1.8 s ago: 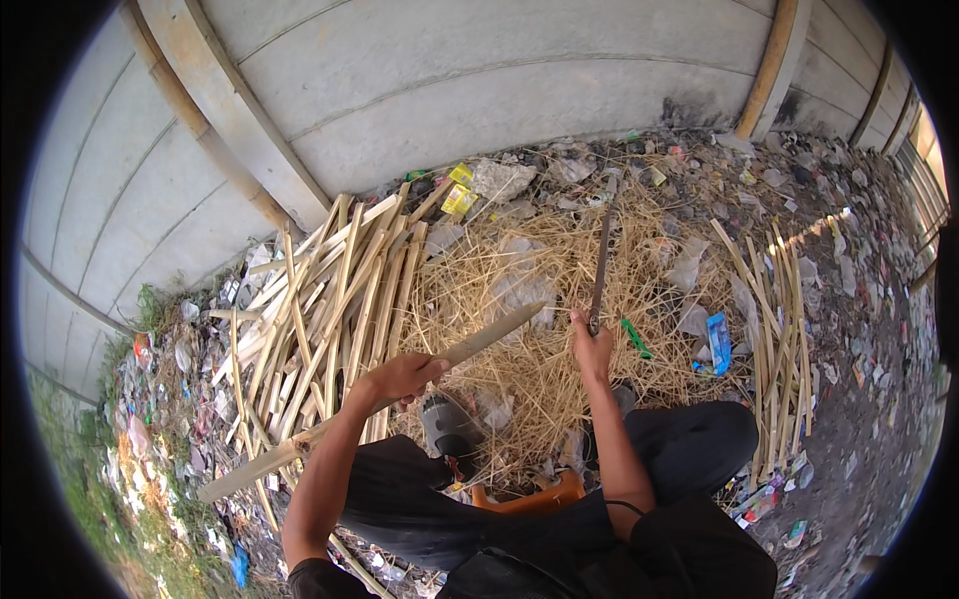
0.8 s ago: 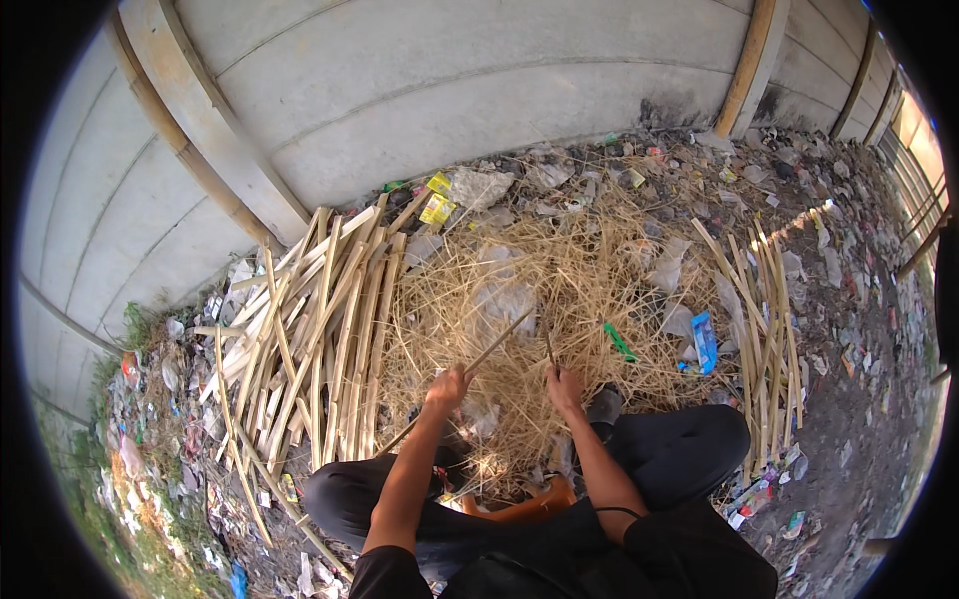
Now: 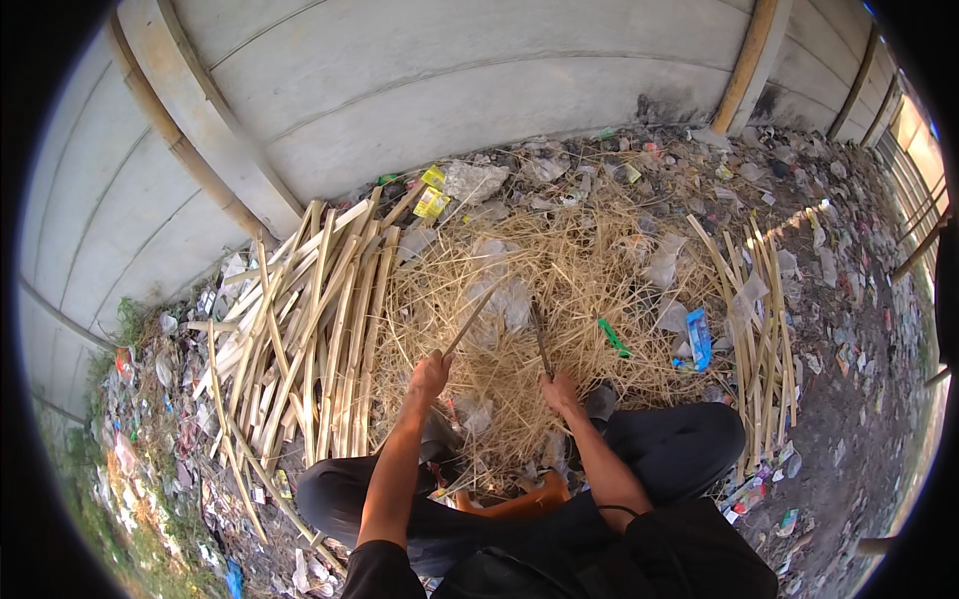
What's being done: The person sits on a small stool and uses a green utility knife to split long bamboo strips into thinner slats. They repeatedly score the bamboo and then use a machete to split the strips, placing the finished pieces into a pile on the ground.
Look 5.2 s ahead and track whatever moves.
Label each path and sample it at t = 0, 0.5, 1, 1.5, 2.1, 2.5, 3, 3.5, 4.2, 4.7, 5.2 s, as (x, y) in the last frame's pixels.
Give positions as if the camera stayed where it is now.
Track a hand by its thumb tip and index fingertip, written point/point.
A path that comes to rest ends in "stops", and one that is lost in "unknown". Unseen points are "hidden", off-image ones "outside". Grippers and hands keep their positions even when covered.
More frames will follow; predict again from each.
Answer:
long flat bamboo strip: (424, 386) (412, 404) (415, 405) (412, 409) (426, 401) stops
dark-bladed machete: (541, 338) (554, 347) (545, 330) (547, 303) (544, 341) (545, 340) (542, 344) (539, 343) (549, 301) (559, 304) (556, 317)
left hand: (453, 356)/(441, 361) (470, 366)/(455, 366) (469, 366)/(454, 365) (466, 370)/(452, 373) (475, 370)/(464, 375) (473, 361)/(457, 388) (472, 356)/(458, 382) stops
right hand: (543, 374)/(546, 392) (548, 373)/(548, 381) (540, 360)/(540, 364) (544, 344)/(540, 355) (543, 364)/(546, 382) (541, 362)/(540, 369) (540, 375)/(544, 390) (538, 375)/(543, 391) (544, 345)/(540, 358) (541, 351)/(541, 372) (538, 357)/(538, 372)

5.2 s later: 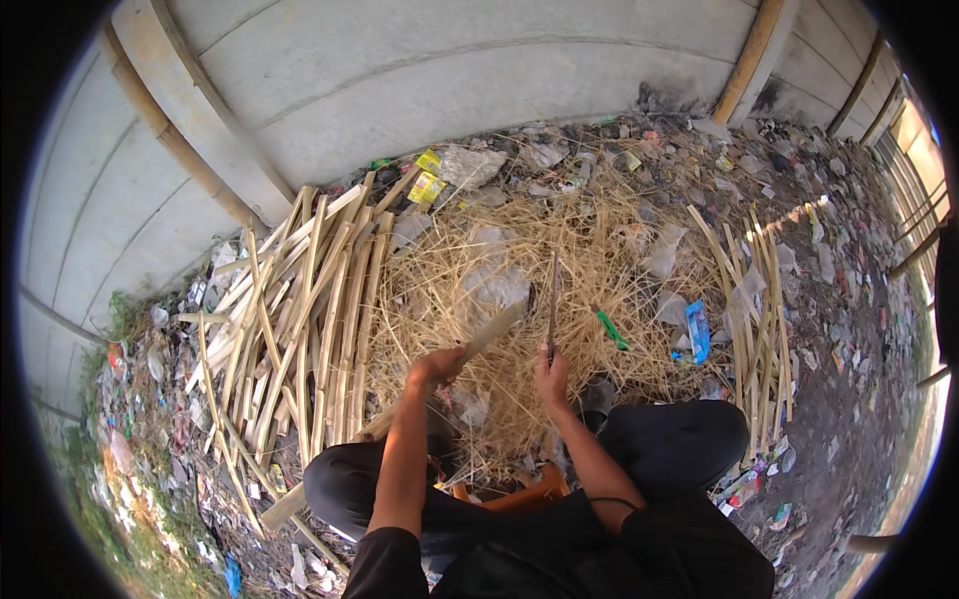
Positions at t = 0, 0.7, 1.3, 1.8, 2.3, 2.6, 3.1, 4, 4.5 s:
long flat bamboo strip: (415, 392) (397, 388) (398, 383) (397, 390) (397, 400) (402, 397) (406, 397) (424, 404) (425, 406)
dark-bladed machete: (553, 305) (540, 326) (531, 328) (539, 282) (543, 289) (522, 316) (536, 306) stops
left hand: (461, 343)/(456, 374) (460, 338)/(447, 348) (463, 348)/(453, 351) (454, 355)/(439, 360) (454, 359)/(439, 367) (456, 355)/(443, 374) (464, 357)/(448, 370) (458, 378)/(445, 380) (460, 379)/(448, 383)

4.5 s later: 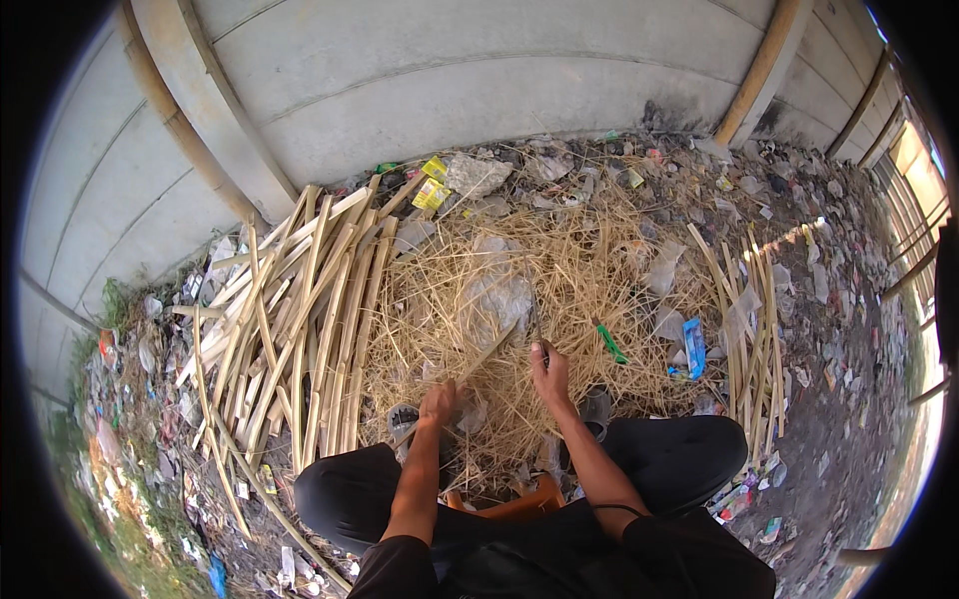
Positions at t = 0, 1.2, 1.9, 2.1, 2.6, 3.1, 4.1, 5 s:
long flat bamboo strip: (426, 410) (435, 363) (435, 357) (437, 362) (446, 369) (447, 363) (400, 321) (388, 367)
dark-bladed machete: (538, 314) (591, 194) (649, 222) (563, 192) (531, 227) (635, 202) (579, 191) (571, 232)
left hand: (463, 385)/(450, 389) (452, 348)/(444, 351) (455, 341)/(450, 338) (457, 342)/(449, 344) (470, 351)/(460, 351) (467, 347)/(454, 356) (428, 291)/(409, 339) (419, 348)/(401, 354)
right hand: (533, 347)/(532, 355) (613, 254)/(622, 246) (656, 247)/(661, 260) (612, 271)/(621, 265) (589, 294)/(598, 279) (653, 253)/(660, 248) (622, 259)/(622, 257) (605, 283)/(608, 307)

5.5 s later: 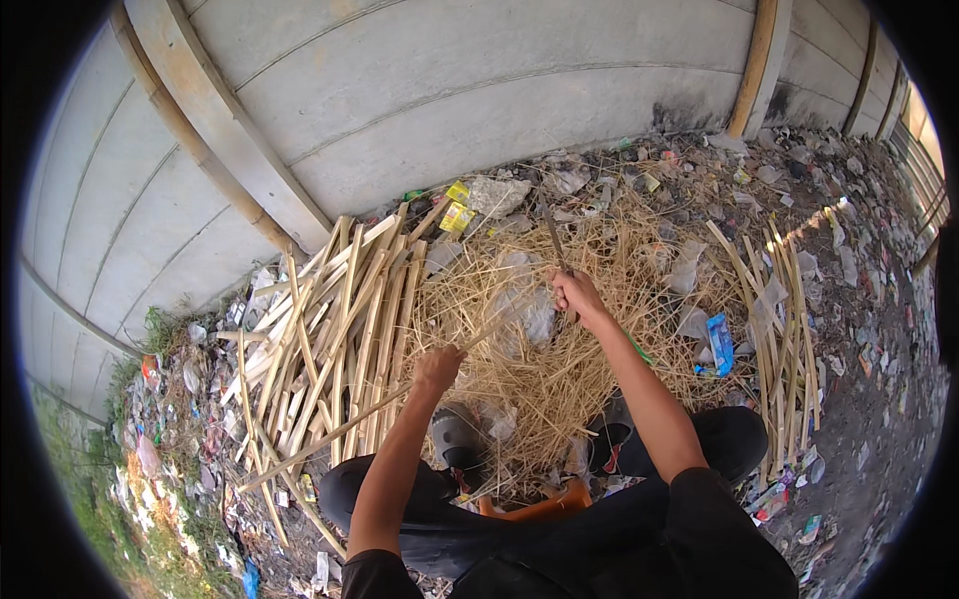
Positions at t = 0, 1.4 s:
long flat bamboo strip: (412, 386) (474, 437)
dark-bladed machete: (557, 247) (547, 338)
left hand: (465, 353)/(452, 358) (494, 419)/(482, 419)
right hand: (555, 277)/(558, 288) (555, 382)/(558, 386)

